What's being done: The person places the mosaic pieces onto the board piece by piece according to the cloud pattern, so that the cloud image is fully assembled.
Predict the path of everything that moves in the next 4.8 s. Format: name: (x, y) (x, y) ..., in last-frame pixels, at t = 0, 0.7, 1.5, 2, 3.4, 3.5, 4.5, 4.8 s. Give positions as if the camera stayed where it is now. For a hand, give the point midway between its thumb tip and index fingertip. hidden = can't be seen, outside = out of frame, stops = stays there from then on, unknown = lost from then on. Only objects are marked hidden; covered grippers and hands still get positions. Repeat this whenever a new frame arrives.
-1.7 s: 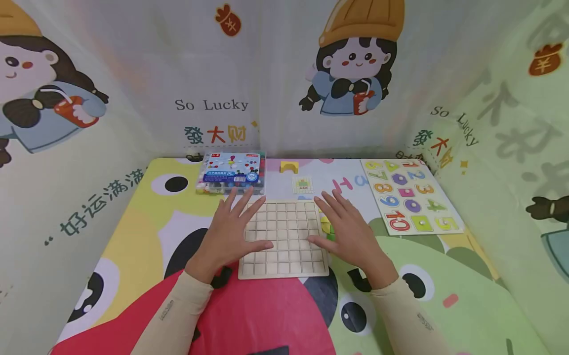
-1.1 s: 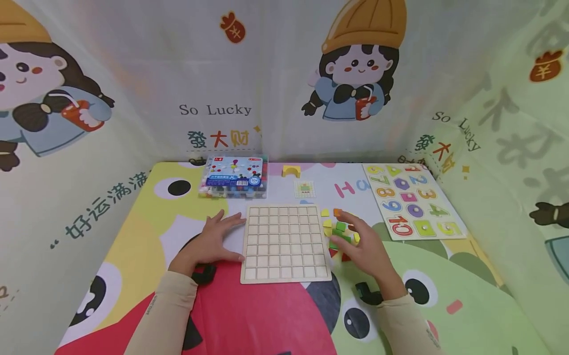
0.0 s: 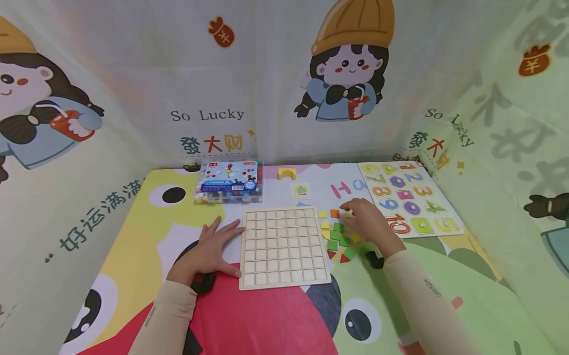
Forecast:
orange square mosaic tile: (334, 213) (338, 209) (296, 221) (283, 222) stops
right hand: (342, 217) (333, 213) (295, 224) (279, 225) (278, 224) (280, 222) (345, 217) (345, 217)

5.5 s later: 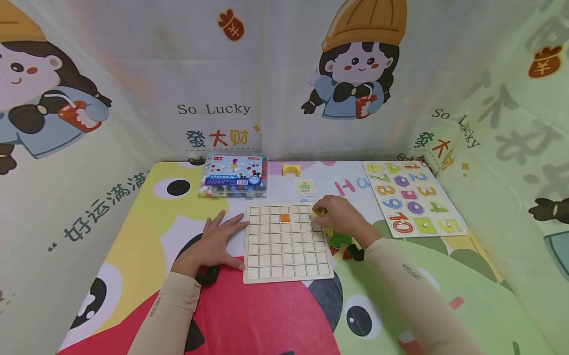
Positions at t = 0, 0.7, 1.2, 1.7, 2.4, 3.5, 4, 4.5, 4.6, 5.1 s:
yellow mosaic tile: (318, 212) (294, 217) stops
yellow mosaic tile: (356, 224) (356, 224) (356, 224) (356, 224) (356, 224) (356, 224) (356, 224) (355, 223) (355, 221) (339, 219)
right hand: (314, 217) (291, 220) (290, 220) (289, 221) (298, 220) (357, 216) (354, 225) (354, 225) (353, 223) (337, 221)

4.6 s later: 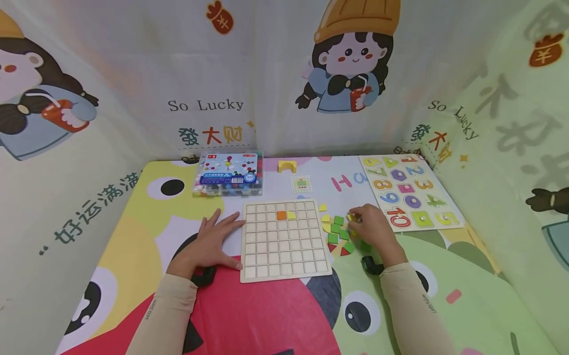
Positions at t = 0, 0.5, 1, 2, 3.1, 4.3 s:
yellow mosaic tile: (352, 217) (336, 215) (304, 221) (302, 222) stops
right hand: (351, 220) (334, 217) (301, 226) (297, 229) (331, 227) (355, 236)

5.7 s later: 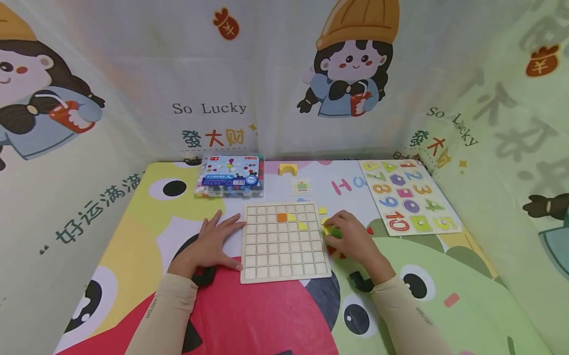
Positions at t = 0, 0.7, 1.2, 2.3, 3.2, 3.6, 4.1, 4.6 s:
yellow mosaic tile: (329, 230) (305, 235) stops
right hand: (328, 234) (301, 241) (299, 241) (305, 238) (326, 216) (322, 213) (322, 215) (314, 214)

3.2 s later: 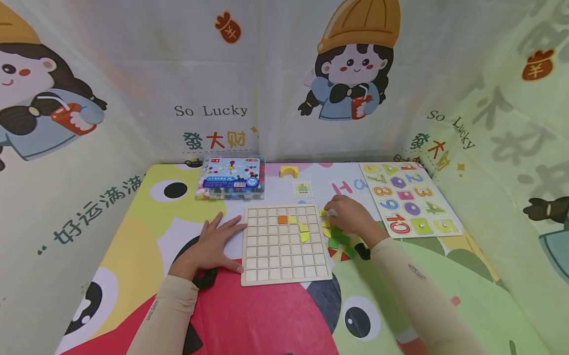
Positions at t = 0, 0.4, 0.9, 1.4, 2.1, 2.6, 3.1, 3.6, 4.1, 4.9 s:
yellow mosaic tile: (324, 213) (323, 212) (323, 211) (319, 209) (278, 219) (272, 222) stops
right hand: (327, 218) (323, 215) (323, 217) (315, 216) (277, 224) (270, 224) (270, 225) (272, 224) (270, 224) (310, 219)

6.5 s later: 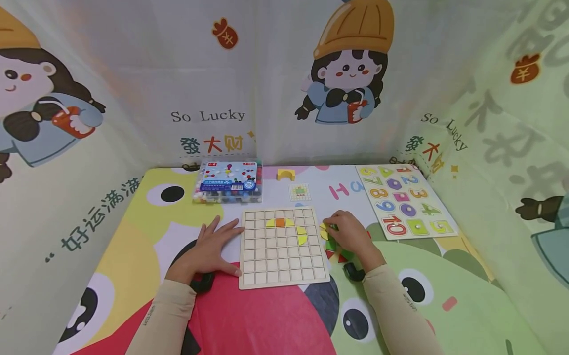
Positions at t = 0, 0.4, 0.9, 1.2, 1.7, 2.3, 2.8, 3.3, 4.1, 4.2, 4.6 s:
yellow mosaic tile: (325, 226) (325, 226) (321, 224) (309, 221) (282, 221) (263, 233) stops
right hand: (325, 228) (325, 229) (321, 226) (306, 226) (283, 227) (261, 236) (257, 237) (258, 237) (313, 228) (320, 228) (327, 237)

